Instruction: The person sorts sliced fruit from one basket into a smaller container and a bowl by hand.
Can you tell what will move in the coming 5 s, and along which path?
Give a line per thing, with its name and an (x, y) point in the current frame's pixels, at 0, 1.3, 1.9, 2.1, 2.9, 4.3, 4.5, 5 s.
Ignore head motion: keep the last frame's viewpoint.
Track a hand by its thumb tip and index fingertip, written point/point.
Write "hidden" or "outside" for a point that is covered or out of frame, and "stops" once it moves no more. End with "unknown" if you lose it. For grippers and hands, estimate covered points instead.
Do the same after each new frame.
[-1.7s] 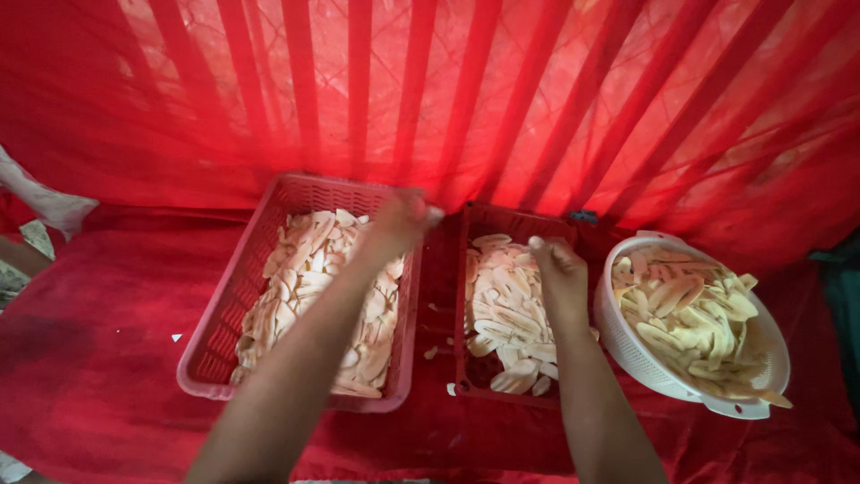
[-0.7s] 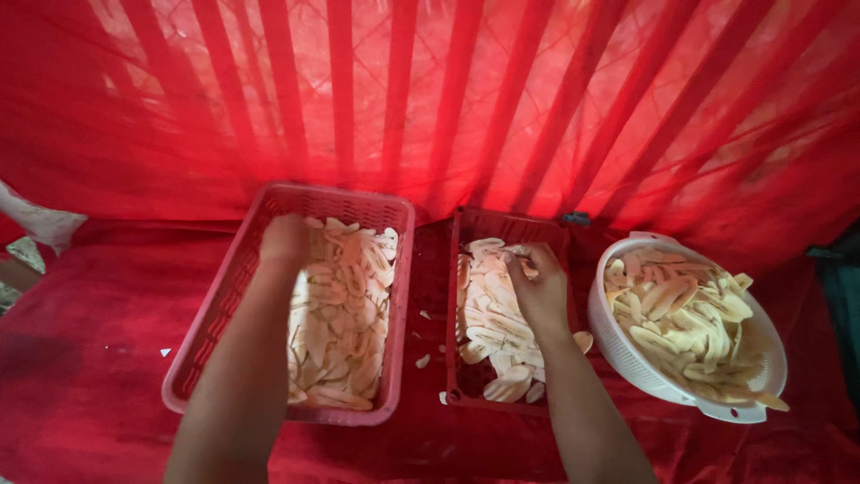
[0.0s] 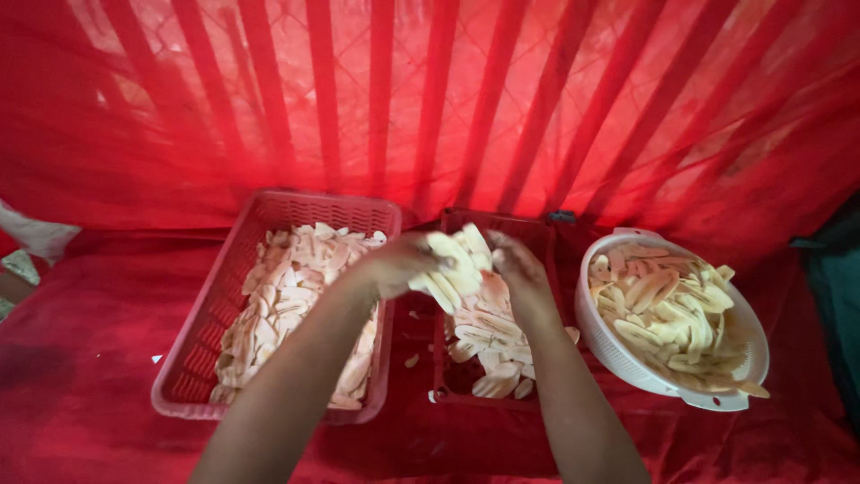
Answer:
handful of pale banana slices: (454, 266) (443, 264) (456, 275) (458, 277) (451, 269) (457, 261) (449, 250) (452, 257)
left hand: (455, 262)/(464, 252) (444, 259)/(457, 247) (459, 275)/(471, 263) (460, 276)/(471, 265) (455, 270)/(463, 253) (461, 262)/(467, 245) (457, 253)/(462, 234) (449, 243)/(465, 238)
right hand: (495, 255)/(489, 239) (532, 241)/(532, 238) (480, 264)/(481, 258) (498, 253)/(496, 250) (505, 251)/(498, 248) (480, 264)/(475, 253) (504, 254)/(502, 246) (475, 268)/(478, 252)

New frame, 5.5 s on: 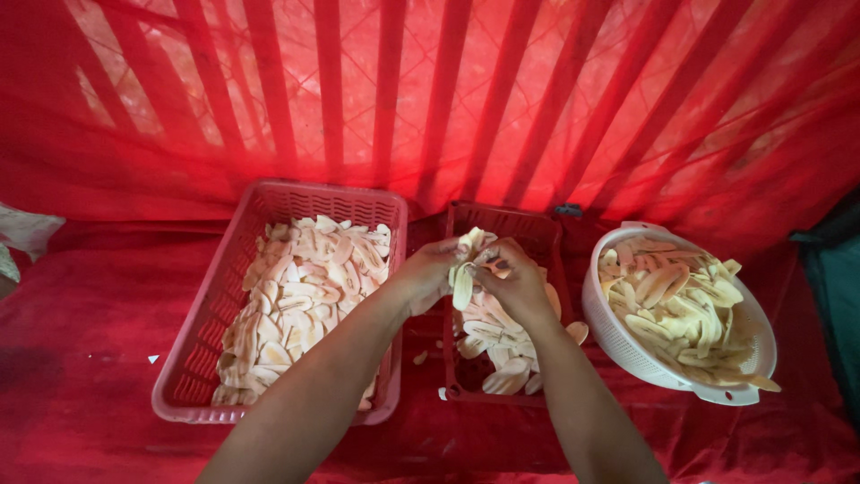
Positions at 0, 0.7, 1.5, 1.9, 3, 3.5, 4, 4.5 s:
handful of pale banana slices: (466, 265) (445, 232) (461, 242) (469, 248) hidden hidden hidden hidden
handful of pale banana slices: hidden hidden hidden hidden hidden hidden (303, 286) (308, 252)
left hand: (468, 248)/(485, 244) (443, 237)/(452, 219) (459, 249)/(464, 234) (461, 248)/(464, 244) (299, 271)/(297, 259) (293, 283)/(303, 254) (291, 310)/(301, 288) (306, 251)/(295, 230)
right hand: (472, 272)/(479, 263) (463, 240)/(462, 225) (484, 239)/(481, 225) (519, 229)/(513, 208) (516, 224)/(513, 218) (513, 226)/(509, 219) (512, 227)/(508, 222) (505, 230)/(500, 224)

